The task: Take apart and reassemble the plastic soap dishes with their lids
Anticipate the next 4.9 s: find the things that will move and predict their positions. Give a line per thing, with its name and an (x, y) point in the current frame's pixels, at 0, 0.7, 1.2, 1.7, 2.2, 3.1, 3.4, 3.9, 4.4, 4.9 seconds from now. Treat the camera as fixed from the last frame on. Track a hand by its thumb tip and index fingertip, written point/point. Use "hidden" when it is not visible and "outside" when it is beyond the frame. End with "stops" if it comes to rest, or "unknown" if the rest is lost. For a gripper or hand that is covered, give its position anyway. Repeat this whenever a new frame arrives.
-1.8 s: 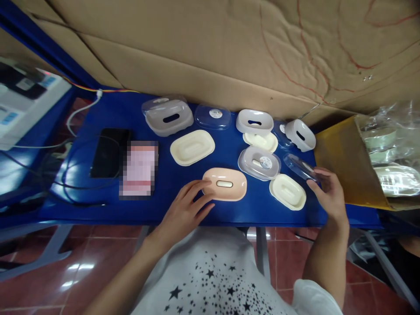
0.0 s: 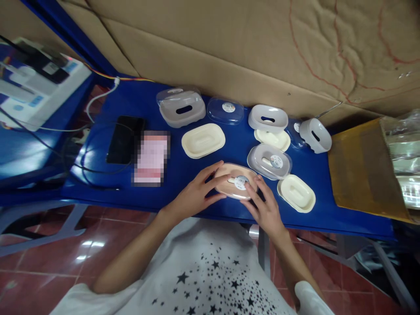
peach slotted soap dish body: (235, 182) (248, 161) (293, 177) stops
clear lid with sticker: (236, 182) (246, 161) (293, 178) stops
cream soap dish base: (297, 193) (314, 184) (268, 182) (221, 181) (216, 181) hidden hidden hidden hidden hidden
gray slotted soap dish body: (268, 119) (268, 119) (268, 119) (268, 119) (268, 119) (228, 172) (226, 174) stops
clear lid with sticker: (226, 111) (226, 111) (226, 111) (226, 111) (226, 111) (226, 111) (226, 111) (226, 111) (229, 114) (244, 138)
left hand: (224, 196)/(232, 176) (235, 175)/(242, 159) (225, 182)/(242, 170) (205, 163)/(208, 146) (209, 196)/(216, 192) (217, 188)/(217, 163) (213, 189)/(219, 171) (205, 158)/(206, 136) (228, 129)/(234, 103) (233, 158)/(236, 129)
right hand: (244, 201)/(246, 186) (308, 197)/(308, 188) (259, 204)/(255, 193) (233, 194)/(225, 183) (242, 147)/(230, 133) (222, 190)/(216, 178) (225, 193)/(212, 182) (237, 195)/(231, 182) (242, 193)/(236, 182) (248, 193)/(256, 175)

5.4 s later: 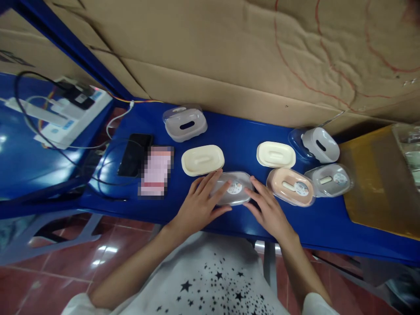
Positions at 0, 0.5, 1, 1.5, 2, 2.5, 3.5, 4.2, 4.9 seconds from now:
gray slotted soap dish body: (232, 189) (238, 175) (253, 157) stops
clear lid with sticker: (232, 188) (239, 174) (253, 156) stops
cream soap dish base: (203, 160) (203, 160) (198, 148) (199, 149) (199, 149) (209, 184) (213, 184) hidden hidden
gray slotted soap dish body: (186, 124) (186, 124) (186, 124) (183, 122) (179, 125) (179, 124) (211, 184) (210, 191) (210, 192)
clear lid with sticker: (176, 114) (176, 114) (176, 114) (176, 114) (176, 114) (176, 114) (176, 114) (186, 120) (211, 190)
left hand: (229, 205)/(232, 181) (234, 187)/(238, 170) (210, 166)/(209, 150) (189, 138)/(189, 125) (204, 165)/(204, 155) (180, 140)/(181, 132) (206, 201)/(212, 194) (189, 132)/(187, 108) (221, 205)/(215, 181)
right hand: (247, 203)/(244, 186) (272, 182)/(266, 167) (267, 165)/(265, 162) (271, 163)/(269, 158) (259, 167)/(258, 157) (221, 205)/(213, 197) (231, 199)/(219, 187) (232, 211)/(226, 196) (233, 203)/(225, 186)

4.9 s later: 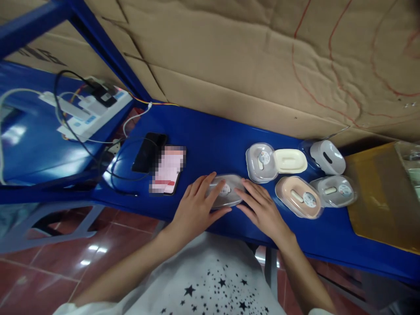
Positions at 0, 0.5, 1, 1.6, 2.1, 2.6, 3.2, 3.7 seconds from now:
gray slotted soap dish body: (261, 163) (261, 163) (261, 163) (261, 163) (234, 167) (225, 148) (221, 146) (221, 146)
clear lid with sticker: (262, 162) (262, 162) (262, 162) (262, 162) (235, 167) (226, 146) (222, 144) (222, 144)
gray slotted soap dish body: (224, 191) (222, 191) (222, 191) (223, 158) (208, 125) stops
clear lid with sticker: (224, 189) (222, 190) (222, 190) (223, 157) (208, 122) stops
cream soap dish base: (290, 161) (290, 161) (290, 161) (290, 161) (291, 162) (258, 168) (235, 173) (235, 172)
gray slotted soap dish body: (327, 157) (327, 157) (327, 157) (327, 157) (327, 157) (327, 157) (308, 152) (246, 201)
left hand: (229, 207)/(225, 183) (221, 207)/(220, 183) (217, 210)/(217, 184) (215, 173)/(216, 153) (232, 194)/(239, 177) (218, 168)/(228, 159) (224, 186)/(224, 182) (224, 185)/(224, 181)
right hand: (240, 205)/(234, 188) (242, 207)/(231, 195) (240, 207)/(231, 194) (260, 192)/(262, 173) (261, 176)/(261, 161) (243, 191)/(238, 177) (306, 167)/(302, 158) (248, 223)/(235, 212)

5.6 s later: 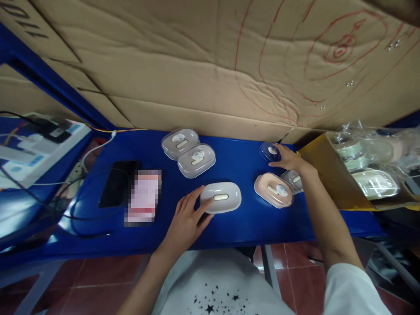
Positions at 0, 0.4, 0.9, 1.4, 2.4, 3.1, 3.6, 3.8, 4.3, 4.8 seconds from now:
peach slotted soap dish body: (273, 190) (273, 190) (273, 190) (270, 192) (249, 167) (247, 171) (247, 171) (247, 171) (242, 169) (238, 156)
clear lid with sticker: (274, 190) (274, 190) (274, 190) (270, 191) (250, 166) (251, 164) (258, 155) (261, 154) stops
gray slotted soap dish body: (220, 197) (219, 196) (216, 195) (205, 194) (219, 181) (217, 181) (217, 185) (219, 180) (219, 186) (219, 193)
clear lid with sticker: (270, 152) (219, 194) (216, 193) (205, 194) (219, 181) (219, 180) (218, 184) (219, 179) (219, 184) (218, 191)
left hand: (210, 211)/(214, 200) (209, 211)/(205, 187) (211, 210)/(207, 187) (203, 206)/(203, 191) (220, 190)/(225, 179) (220, 190)/(223, 181) (220, 192)/(223, 180) (221, 191)/(224, 180) (224, 195)/(226, 182) (225, 205)/(227, 182)
right hand: (270, 162)/(271, 144) (232, 209)/(221, 191) (223, 210)/(213, 192) (264, 189)/(264, 173) (247, 177)/(244, 165) (254, 171)/(251, 157) (261, 162)/(259, 151) (262, 160)/(260, 149) (241, 180)/(238, 171) (241, 166)/(235, 159)

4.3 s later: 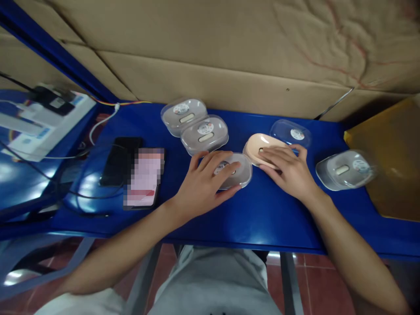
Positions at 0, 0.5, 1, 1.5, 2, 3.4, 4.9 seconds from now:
peach slotted soap dish body: (264, 151) (260, 133) (252, 119) stops
gray slotted soap dish body: (205, 136) (205, 136) (205, 136) (205, 136) (208, 136) (236, 161) (234, 166)
clear lid with sticker: (205, 133) (205, 133) (205, 133) (205, 133) (208, 133) (211, 145) (211, 145)
gray slotted soap dish body: (230, 171) (231, 181) (228, 188) (222, 194) (240, 182) hidden hidden
clear lid with sticker: (230, 169) (226, 182) (218, 171) (245, 150) (253, 173) stops
cream soap dish base: hidden (262, 164) (264, 170) (274, 182) stops
left hand: (237, 184)/(241, 167) (238, 197)/(242, 168) (243, 188)/(237, 155) (254, 162)/(254, 137) (211, 151)/(213, 129) (231, 176)/(236, 160) (229, 209)/(223, 177)
right hand: (261, 166)/(257, 155) (262, 148)/(255, 139) (258, 173)/(256, 173) (231, 204)/(220, 192) (250, 192)/(238, 181) (243, 183)/(236, 176) (243, 185)/(237, 179)

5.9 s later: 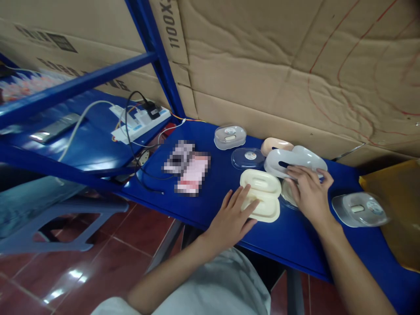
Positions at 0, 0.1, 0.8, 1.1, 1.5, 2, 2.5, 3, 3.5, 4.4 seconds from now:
gray slotted soap dish body: (286, 164) (289, 164) (307, 154) stops
gray slotted soap dish body: (230, 137) (230, 137) (227, 137) (226, 139) (229, 138) (258, 172) (258, 174) (261, 173) (268, 169) (243, 170)
clear lid with sticker: (230, 135) (230, 135) (228, 135) (227, 135) (231, 135) (260, 168) (258, 167) (260, 165) (267, 160) (227, 152)
gray slotted soap dish body: (310, 160) (310, 160) (310, 160) (310, 160) (310, 160) (310, 160) (310, 160) (310, 160) (310, 160) (285, 163)
left hand: (256, 222)/(259, 203) (255, 221)/(259, 203) (254, 222)/(260, 204) (254, 222)/(260, 203) (255, 223)/(259, 206) (252, 209)/(251, 190) (249, 213)/(255, 190) (209, 183)/(208, 170) (242, 225)/(246, 202) (257, 207)/(264, 191)
right hand: (288, 180)/(284, 175) (291, 179)/(285, 172) (241, 145)/(230, 128) (235, 148)/(222, 130) (234, 153)/(229, 128) (262, 189)/(262, 162) (259, 184)/(258, 161) (258, 179)/(256, 159) (263, 162)/(262, 148) (293, 176)/(295, 159)

